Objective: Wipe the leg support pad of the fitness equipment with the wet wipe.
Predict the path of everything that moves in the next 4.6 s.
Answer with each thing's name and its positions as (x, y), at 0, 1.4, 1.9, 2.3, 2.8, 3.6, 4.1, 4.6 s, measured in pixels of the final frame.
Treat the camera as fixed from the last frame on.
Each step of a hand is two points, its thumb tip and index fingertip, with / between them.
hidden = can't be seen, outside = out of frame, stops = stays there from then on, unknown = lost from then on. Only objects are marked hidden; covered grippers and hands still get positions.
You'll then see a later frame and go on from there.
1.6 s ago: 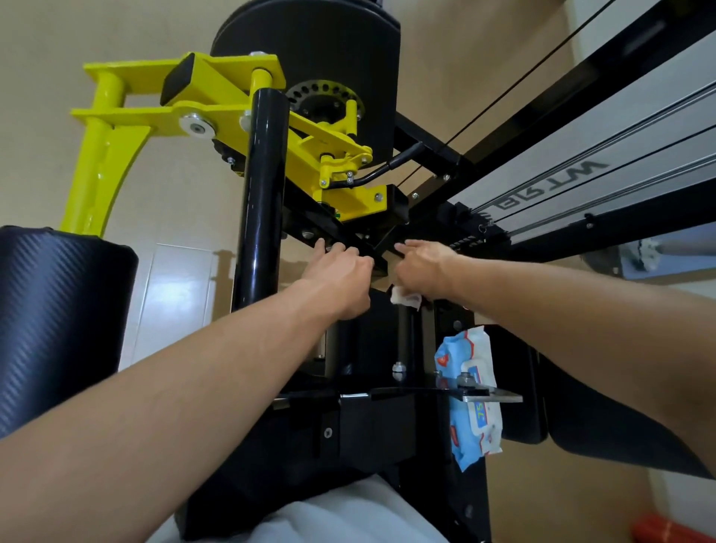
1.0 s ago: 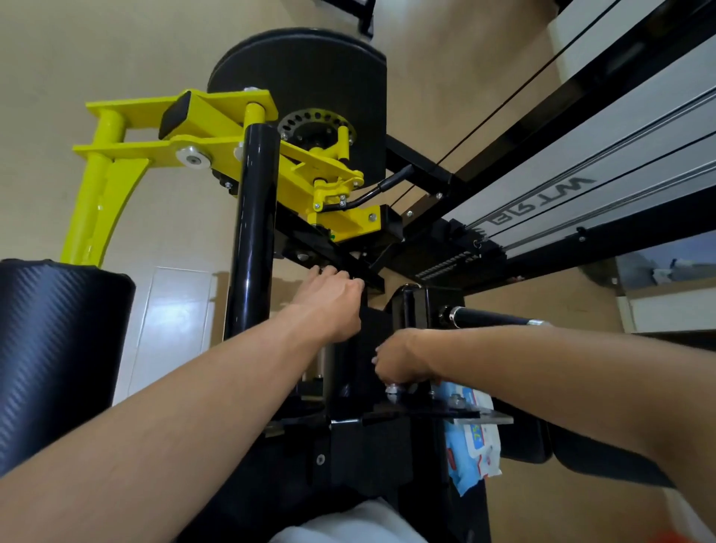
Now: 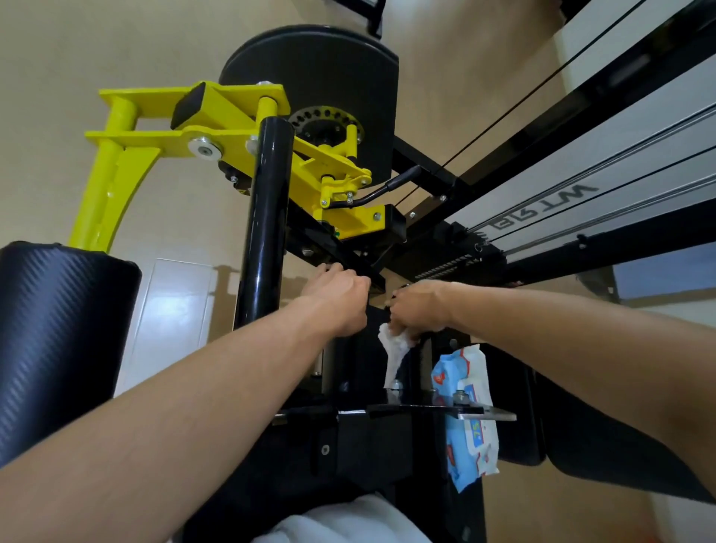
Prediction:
white wet wipe: (395, 349) (410, 317) outside outside outside (344, 519) (338, 521) (341, 516)
left hand: (360, 305)/(362, 285) (419, 340)/(387, 322) outside outside outside (334, 517)/(331, 523) (324, 517)/(329, 478) (292, 530)/(319, 493)
right hand: (409, 343)/(402, 333) (409, 246)/(399, 300) outside outside outside (343, 525)/(355, 497) (331, 537)/(337, 512) (335, 521)/(353, 497)

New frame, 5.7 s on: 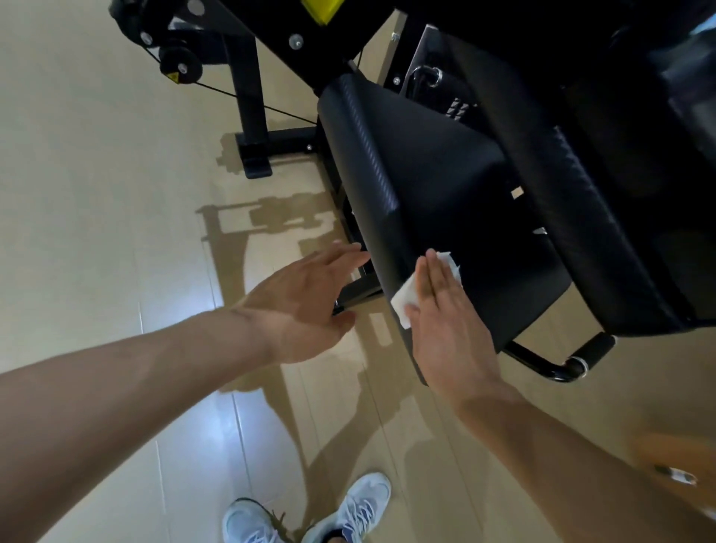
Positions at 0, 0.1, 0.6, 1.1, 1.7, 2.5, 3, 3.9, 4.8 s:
white wet wipe: (424, 287) (419, 264) (395, 240) (383, 183) (402, 247) (447, 327) (450, 359) (439, 338) (391, 195)
left hand: (360, 304)/(374, 235) (357, 301)/(373, 233) (353, 293)/(363, 228) (348, 296)/(357, 234) (344, 303)/(360, 253) (358, 313)/(374, 261) (366, 323)/(386, 271) (363, 325)/(381, 274) (339, 261)/(350, 205)
right hand: (416, 301)/(431, 255) (410, 272)/(431, 227) (383, 252)/(392, 186) (372, 214)/(374, 158) (396, 267)/(419, 212) (429, 329)/(475, 297) (439, 370)/(467, 327) (428, 367)/(431, 312) (361, 218)/(384, 161)

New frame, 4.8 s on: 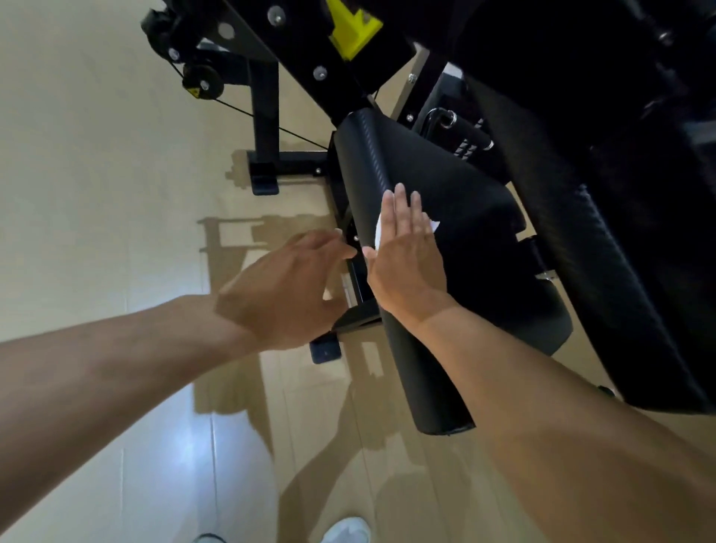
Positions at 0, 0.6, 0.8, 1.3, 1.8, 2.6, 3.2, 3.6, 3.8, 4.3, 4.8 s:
white wet wipe: (401, 230) (401, 266) (394, 228) (386, 199) (352, 157) (361, 164) (370, 142) (351, 141) (379, 207) (384, 217) (423, 309)
left hand: (345, 294)/(360, 237) (349, 307)/(363, 257) (346, 307)/(362, 255) (345, 280)/(360, 221) (324, 248)/(335, 189) (315, 259)/(323, 198) (326, 261)/(337, 203) (321, 269)/(333, 217) (347, 286)/(361, 237) (350, 321)/(369, 264) (387, 396)/(413, 328)
right hand: (368, 249)/(396, 195) (391, 282)/(411, 242) (379, 251)/(402, 200) (370, 215)/(399, 173) (344, 194)/(330, 160) (341, 176)/(344, 150) (352, 165)/(371, 120) (349, 178)/(342, 127) (367, 256)/(370, 199) (364, 252)/(368, 219) (418, 316)/(458, 287)

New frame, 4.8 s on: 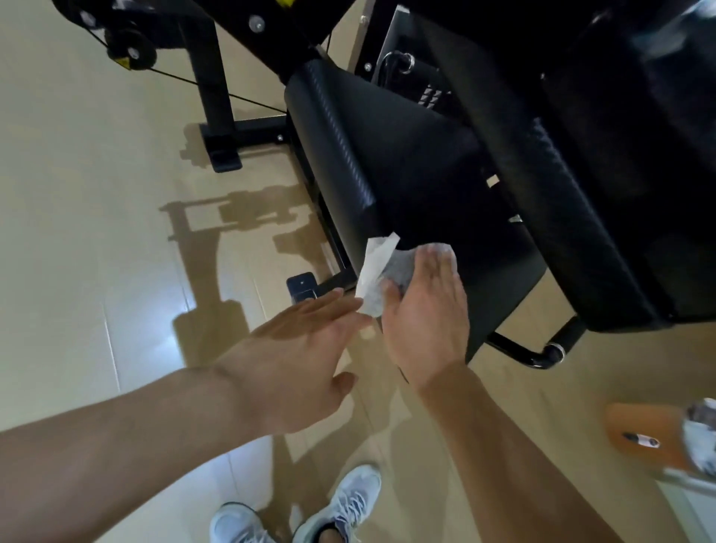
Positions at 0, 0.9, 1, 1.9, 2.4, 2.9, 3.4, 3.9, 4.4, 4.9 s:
white wet wipe: (397, 269) (446, 337) (449, 334) (405, 305) (382, 236) (386, 238) (331, 113) (314, 89) (399, 269) (379, 231)
left hand: (367, 358)/(386, 289) (370, 358)/(385, 283) (372, 356)/(384, 281) (358, 337)/(373, 276) (338, 312)/(345, 254) (320, 279)/(325, 208) (309, 269)/(311, 196) (273, 243)/(274, 181) (305, 258)/(314, 216) (326, 282)/(338, 248)
right hand: (392, 277)/(430, 242) (418, 360)/(441, 308) (419, 354)/(448, 307) (392, 337)/(380, 286) (354, 249)/(375, 192) (363, 244)/(396, 202) (302, 132)/(322, 83) (292, 125)/(286, 72) (375, 289)/(401, 239) (358, 261)/(362, 213)

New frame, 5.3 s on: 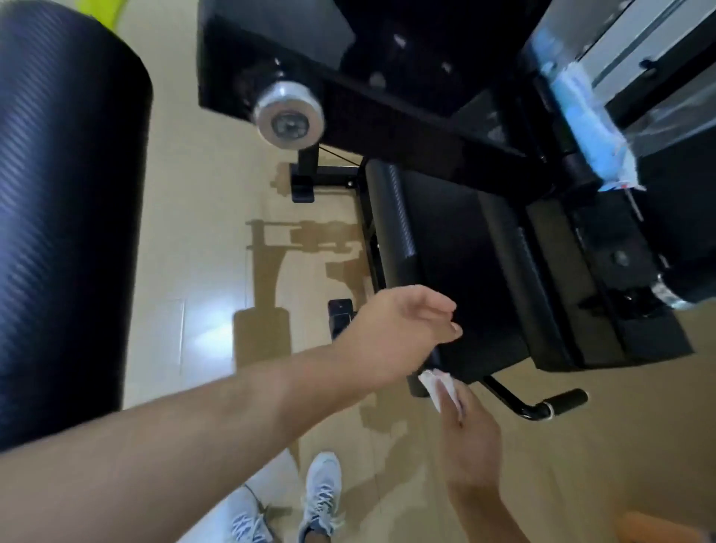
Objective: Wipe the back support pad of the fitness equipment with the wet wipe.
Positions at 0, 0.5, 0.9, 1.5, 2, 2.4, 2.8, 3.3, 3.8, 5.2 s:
white wet wipe: (441, 390) outside (49, 539) outside outside outside outside outside outside outside
left hand: (459, 328)/(457, 311) outside outside outside outside outside outside outside outside outside
right hand: (438, 382)/(423, 375) (257, 508)/(219, 505) (74, 433)/(70, 435) outside outside outside outside outside outside outside

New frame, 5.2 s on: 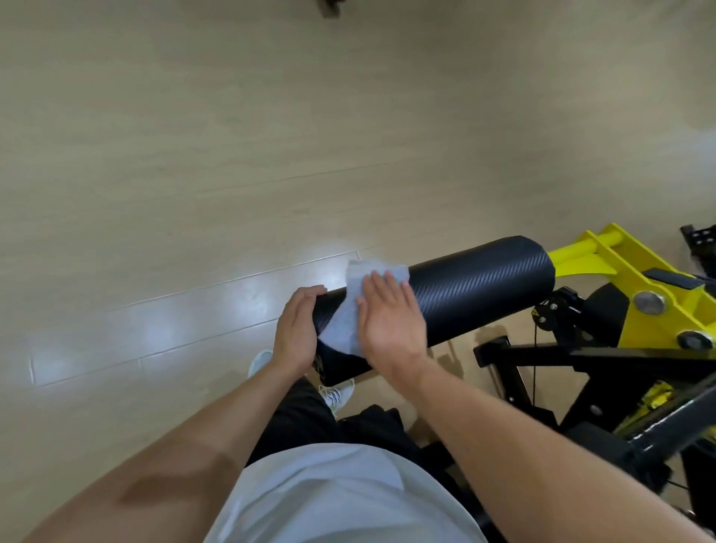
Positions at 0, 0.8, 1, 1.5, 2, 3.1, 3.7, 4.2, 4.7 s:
white wet wipe: (360, 302) (427, 277) (364, 292) (354, 302) (481, 261) (352, 325) (465, 272) (433, 280) (361, 327)
left hand: (309, 296)/(329, 294) (308, 278)/(327, 292) (309, 275)/(327, 294) (310, 272)/(320, 289) (326, 288)/(333, 293) (321, 278)/(330, 294) (326, 275)/(330, 292) (345, 272)/(342, 292) (342, 270)/(341, 296)
right hand: (362, 296)/(369, 272) (418, 292)/(413, 282) (359, 320)/(347, 297) (328, 338)/(321, 322) (454, 259)/(446, 281) (349, 330)/(350, 295) (467, 276)/(471, 252) (435, 279)/(434, 259) (364, 337)/(353, 304)

